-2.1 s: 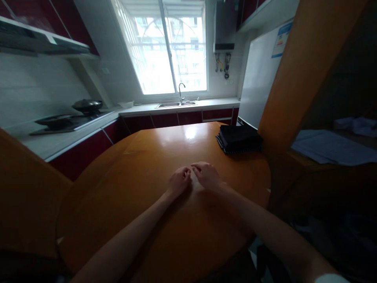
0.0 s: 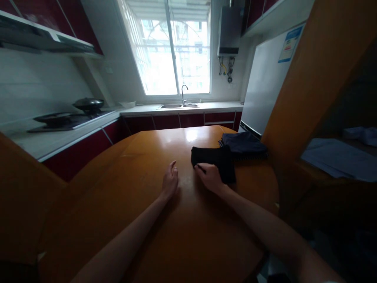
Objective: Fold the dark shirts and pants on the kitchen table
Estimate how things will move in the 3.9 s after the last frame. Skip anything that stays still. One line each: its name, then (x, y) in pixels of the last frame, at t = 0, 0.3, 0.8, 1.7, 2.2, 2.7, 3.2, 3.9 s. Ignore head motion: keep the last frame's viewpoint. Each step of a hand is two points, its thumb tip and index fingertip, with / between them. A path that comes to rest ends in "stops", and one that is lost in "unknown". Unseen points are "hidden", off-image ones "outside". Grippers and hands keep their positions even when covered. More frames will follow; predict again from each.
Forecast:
black shirt with striped cuffs: (214, 161) (188, 192) (196, 205) (181, 178) (185, 181) (179, 194) (188, 179) (177, 178)
left hand: (176, 168)/(176, 161) (177, 173)/(178, 168) (184, 178)/(186, 181) (148, 164)/(146, 162) (165, 171)/(166, 163) (180, 172)/(184, 167) (162, 168)/(161, 166) (167, 173)/(160, 162)
right hand: (196, 169)/(196, 172) (193, 176)/(191, 177) (195, 177)/(200, 180) (205, 164)/(203, 164) (204, 167)/(205, 170) (190, 176)/(193, 185) (211, 158)/(212, 166) (207, 179)/(211, 181)

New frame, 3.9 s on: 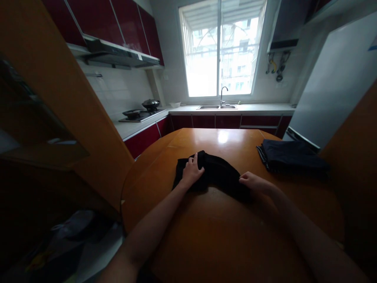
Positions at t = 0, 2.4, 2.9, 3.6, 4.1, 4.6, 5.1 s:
black shirt with striped cuffs: (212, 173) (183, 141) (161, 156) stops
navy blue shirt: (293, 154) (293, 154) (295, 151) (264, 161) (220, 178) (195, 170) (202, 196)
left hand: (202, 166)/(198, 155) (157, 144)/(160, 142) (181, 167)/(183, 163) (178, 153)/(176, 148) (222, 200)/(226, 187) (170, 158)/(163, 152) (191, 176)/(186, 166)
right hand: (240, 182)/(245, 185) (233, 173)/(229, 173) (270, 158)/(276, 152) (240, 165)/(238, 165) (240, 167)/(236, 168) (224, 182)/(223, 174) (223, 213)/(225, 217)

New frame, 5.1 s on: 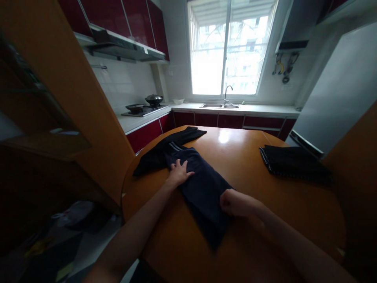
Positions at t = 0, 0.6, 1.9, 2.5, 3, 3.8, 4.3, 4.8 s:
navy blue shirt: (203, 193) (200, 202) (228, 195) (228, 193) (226, 195) (227, 191) hidden hidden
left hand: (192, 173)/(187, 162) (213, 172)/(217, 170) (213, 186)/(211, 177) (214, 185)/(215, 186) (214, 172)/(211, 166) (210, 183)/(206, 173) unknown
right hand: (224, 211)/(226, 215) (202, 202)/(204, 191) (252, 160)/(254, 154) (255, 167)/(252, 166) (220, 190)/(213, 183) (212, 201)/(203, 197) (227, 175)/(223, 177) (227, 180)/(223, 183)

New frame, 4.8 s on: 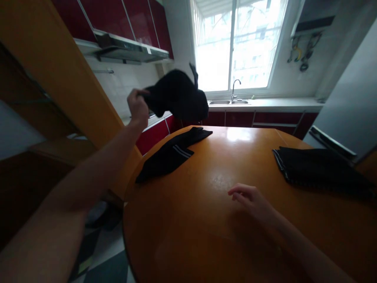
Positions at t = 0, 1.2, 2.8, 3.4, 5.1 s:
plain black garment: (319, 169) (322, 163) (230, 180) (207, 172) (220, 182)
right hand: (233, 194)/(229, 196) (296, 168)/(302, 165) (245, 178)/(244, 164) (245, 184)/(238, 179) (243, 186)/(238, 183)

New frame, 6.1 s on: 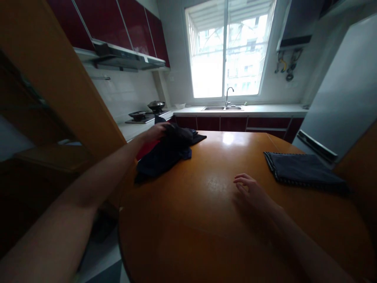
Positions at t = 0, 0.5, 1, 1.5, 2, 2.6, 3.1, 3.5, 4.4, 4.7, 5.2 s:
plain black garment: (189, 154) (166, 154) stops
gray-blue shirt: (305, 170) (305, 170) (304, 165) (304, 175) (227, 201) (219, 194) (216, 195) (219, 187) (228, 203) (227, 204) (224, 216)
right hand: (237, 185)/(233, 185) (249, 177)/(245, 176) (286, 171)/(282, 172) (267, 170)/(264, 170) (241, 176)/(239, 179) (242, 179)/(241, 182) (242, 186)/(237, 184) (225, 195)/(226, 187) unknown

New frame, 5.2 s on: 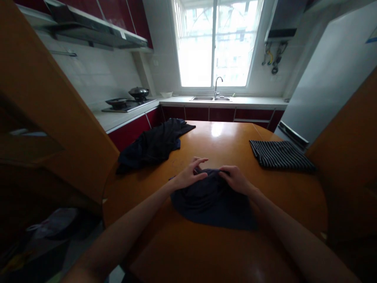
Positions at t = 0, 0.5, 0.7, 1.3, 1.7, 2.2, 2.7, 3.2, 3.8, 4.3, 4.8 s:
gray-blue shirt: (213, 198) (214, 203) (214, 205) (216, 206) (212, 200) (183, 65) (160, 142) (155, 144) stops
black and white striped shirt: (280, 155) (280, 155) (280, 155) (280, 155) (280, 155) (280, 155) (280, 155) (280, 155) (234, 177) (238, 176) (226, 169)
left hand: (207, 173)/(209, 161) (204, 166)/(210, 165) (211, 185)/(214, 172) (213, 175)/(217, 170) (201, 156)/(203, 158) (137, 58)/(145, 59) (135, 146)/(139, 147) (205, 171)/(208, 171) (190, 158)/(193, 152) (216, 197)/(223, 191) (196, 131)/(198, 131)
right hand: (218, 172)/(217, 177) (222, 169)/(220, 172) (220, 172)/(219, 175) (236, 159)/(233, 160) (239, 157)/(236, 157) (237, 160)/(235, 160) (243, 159)/(241, 158) (260, 159)/(261, 160) (279, 149)/(275, 150) (270, 150)/(266, 148) (275, 149)/(269, 147)

